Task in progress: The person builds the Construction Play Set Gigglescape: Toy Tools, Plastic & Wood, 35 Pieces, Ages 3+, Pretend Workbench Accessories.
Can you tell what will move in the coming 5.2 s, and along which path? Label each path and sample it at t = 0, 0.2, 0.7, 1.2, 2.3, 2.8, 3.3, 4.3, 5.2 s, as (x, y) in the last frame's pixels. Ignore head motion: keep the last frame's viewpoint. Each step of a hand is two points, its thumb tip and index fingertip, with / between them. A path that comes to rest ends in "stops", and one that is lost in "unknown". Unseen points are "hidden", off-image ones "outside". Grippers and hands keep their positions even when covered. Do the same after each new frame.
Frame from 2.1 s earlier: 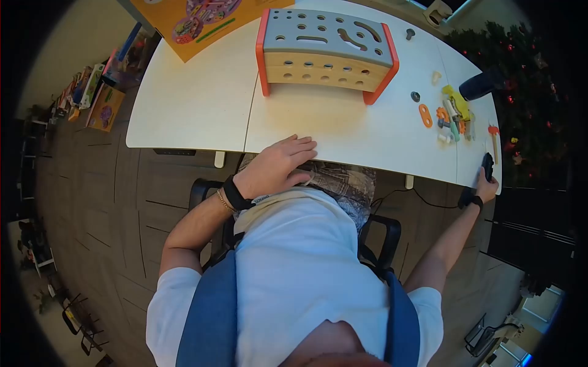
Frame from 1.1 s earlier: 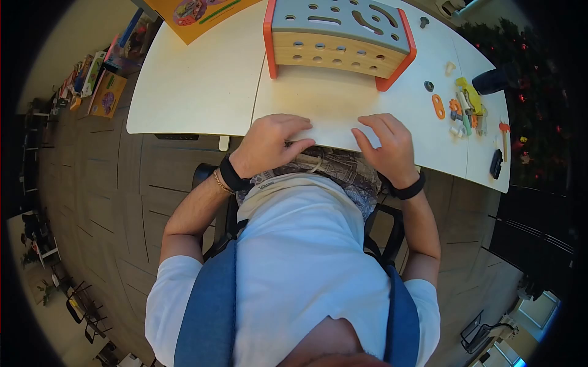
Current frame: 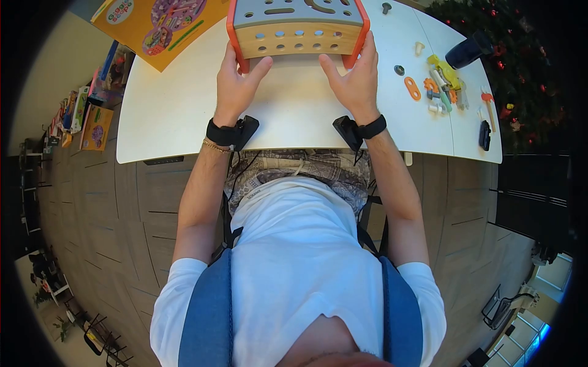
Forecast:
orange toy gear: (430, 85) (430, 85) (430, 85) (430, 85) (425, 85) hidden hidden (268, 57) (287, 64)
white toy peg: (436, 78) (436, 78) (436, 78) (436, 78) hidden hidden (431, 58) (272, 63) (282, 76)
left hand: (269, 59)/(247, 33) (250, 57)/(224, 40) (292, 108)/(292, 108) (287, 114)/(288, 113) (292, 116)/(294, 115) (294, 119)/(294, 117) (294, 116)/(295, 114) (266, 71)/(259, 52) (272, 67)/(273, 52)
right hand: (323, 55)/(369, 29) (391, 44)/(388, 43) (441, 80)/(446, 75) (441, 72)/(447, 70) (426, 81)/(436, 80) (423, 80)/(436, 76) (424, 68)/(436, 67) (276, 77)/(284, 78) (285, 75)/(312, 98)

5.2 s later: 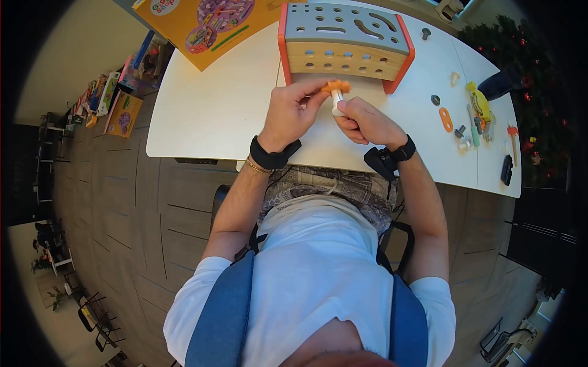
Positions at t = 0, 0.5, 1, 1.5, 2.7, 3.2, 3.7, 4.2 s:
wooden toy workbench with red ends: (345, 41) (345, 41) (349, 39) (343, 53) (355, 71) stops
orange toy gear: (336, 87) (337, 77) (331, 64) (330, 51) stops
white toy peg: (337, 103) (335, 74) (331, 65) (330, 57) (331, 62) (331, 62) hidden hidden
gray toy bolt: (459, 131) (459, 131) (459, 131) (459, 131) (416, 128) (374, 114) (371, 69) (369, 63)
dark gray toy nut: (435, 100) (435, 100) (435, 100) (435, 100) (435, 100) (435, 100) (432, 90) (378, 72)
left hand: (323, 88)/(325, 73) (325, 86)/(326, 68) (329, 69)/(325, 23) (328, 64)/(325, 33) (390, 135)/(398, 106) (372, 119)/(380, 99) (363, 72)/(365, 56) (358, 64)/(362, 52)
right hand: (337, 100)/(359, 125) (334, 83)/(340, 70) (329, 66)/(337, 55) (333, 56)/(356, 56) (418, 126)/(414, 117) (438, 97)/(443, 91) (433, 93)/(436, 88) (386, 73)/(385, 60)

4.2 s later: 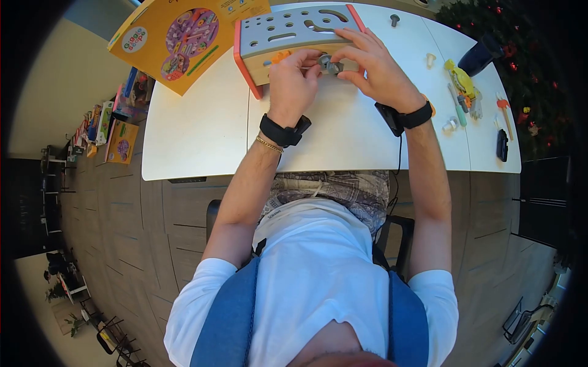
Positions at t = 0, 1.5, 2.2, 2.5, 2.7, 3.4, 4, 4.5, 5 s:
wooden toy workbench with red ends: (300, 42) (315, 64) (342, 82) stops
orange toy gear: (280, 58) (264, 57) (287, 79) (287, 80) (289, 82) (289, 85) stops
white toy peg: hidden (256, 62) (277, 81) (275, 83) (278, 85) (278, 87) stops
gray toy bolt: (324, 61) (264, 27) (289, 44) (286, 45) (289, 47) stops
dark gray toy nut: (334, 68) (345, 36) (310, 48) (306, 47) (313, 48) hidden hidden hidden (306, 54)
left hand: (317, 64)/(319, 51) (283, 54)/(262, 23) (306, 81)/(286, 38) (305, 82)/(284, 38) (305, 84)/(287, 41) (307, 88)/(286, 44) (307, 86)/(284, 42) (305, 86)/(284, 43) (306, 91)/(287, 45)
right hand: (344, 67)/(340, 54) (348, 43)/(352, 33) (314, 50)/(313, 44) (311, 45)/(309, 43) (313, 45)/(314, 54) (330, 24)/(322, 49) (329, 128)/(328, 120) (329, 100)/(324, 86) (312, 49)/(312, 44)

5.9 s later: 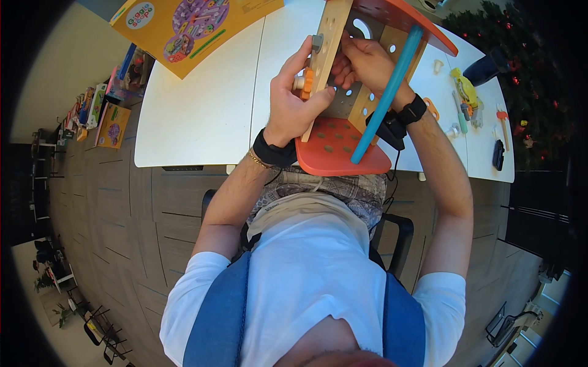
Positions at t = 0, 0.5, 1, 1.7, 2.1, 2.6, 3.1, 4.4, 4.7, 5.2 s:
wooden toy workbench with red ends: (367, 84) (367, 82) (369, 83) (300, 55) (301, 71) (303, 73) (303, 68) stops
orange toy gear: (308, 83) (307, 81) (308, 84) (265, 64) (286, 100) (278, 95) (270, 89) stops
gray toy bolt: (317, 42) (317, 41) (320, 42) (302, 46) (319, 94) (325, 98) hidden hidden hidden (322, 96)
white toy bolt: (453, 132) (453, 132) (453, 132) (453, 132) (453, 132) (443, 83) (364, 62) (363, 58) stops
green-handled toy screwdriver: (461, 116) (461, 116) (461, 116) (461, 116) (461, 116) (461, 116) (461, 116) (438, 51) (396, 30) (379, 19)
left hand: (326, 86)/(310, 36) (326, 85)/(310, 36) (327, 89)/(313, 38) (277, 79)/(304, 48) (287, 92)/(322, 96) (328, 114)/(339, 82) (369, 63)/(363, 49) (361, 57)/(365, 42) (360, 54)/(363, 30) (357, 51)/(368, 38)
right hand: (334, 36)/(330, 53) (360, 26)/(335, 46) (344, 34)/(333, 61) (397, 96)/(382, 90) (457, 114)/(468, 126) (440, 87)/(447, 76) (361, 64)/(368, 51) (472, 52)/(469, 39) (431, 23)/(420, 1) (406, 7)/outside

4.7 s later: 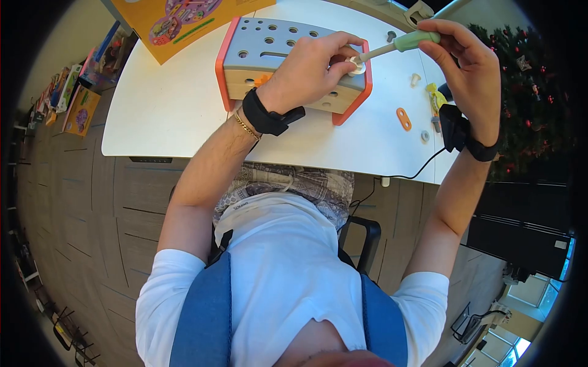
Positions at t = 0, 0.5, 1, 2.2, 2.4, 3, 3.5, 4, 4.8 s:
green-handled toy screwdriver: (399, 46) (392, 34) (391, 40) (386, 37) (385, 40) (390, 41) (391, 40) (389, 44) (448, 28)
left hand: (353, 61)/(361, 39) (351, 58)/(364, 48) (367, 65)/(370, 52) (368, 64)/(362, 59) (369, 65)/(363, 62) (366, 63)/(362, 58) (384, 55)/(384, 39) (382, 56)/(384, 42) (297, 33)/(282, 10)
right hand: (429, 44)/(423, 23) (413, 27)/(410, 10) (396, 23)/(418, 20) (396, 19)/(406, 19) (398, 34)/(396, 14) (386, 28)/(403, 21) (400, 41)/(402, 30) (400, 25)/(403, 14) (461, 37)/(459, 28)

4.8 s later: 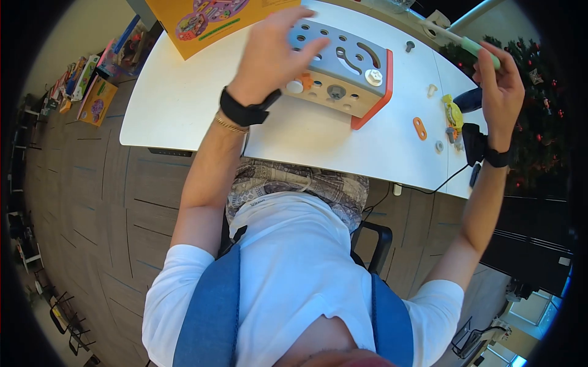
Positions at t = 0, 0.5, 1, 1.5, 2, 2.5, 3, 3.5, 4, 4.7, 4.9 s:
white toy peg: (295, 86) (301, 91) (303, 98) stops
green-handled toy screwdriver: (465, 43) (398, 89) (400, 65) stops
orange two-hole connector plate: (420, 128) (420, 128) (420, 128) (411, 132) (392, 141) (376, 144) (366, 135) (359, 130) (359, 124) (361, 136) (363, 138)
gray toy bolt: (410, 46) (410, 46) (410, 46) (410, 46) (410, 46) (410, 46) (410, 46) (410, 46) (416, 59) (427, 90) (416, 119)
gray toy bolt: (450, 134) (450, 134) (450, 134) (450, 134) (450, 134) hidden hidden hidden hidden (441, 91) (431, 128)
left hand: (327, 40)/(314, 16) (295, 60)/(271, 30) (298, 66)/(267, 37) (355, 141)/(359, 134) (379, 151)/(381, 150) (364, 159)/(370, 142) (355, 160)/(365, 136) (352, 162)/(362, 138) (359, 145)/(366, 136) stops
right hand: (476, 51)/(474, 42) (393, 89)/(401, 85) (457, 115)/(461, 121) (403, 132)/(411, 127) (399, 133)/(399, 127) (445, 128)/(452, 128) (407, 52)/(412, 57) (405, 36)/(415, 37) (404, 49)/(414, 45) (429, 79)/(431, 69) (420, 116)/(417, 101)

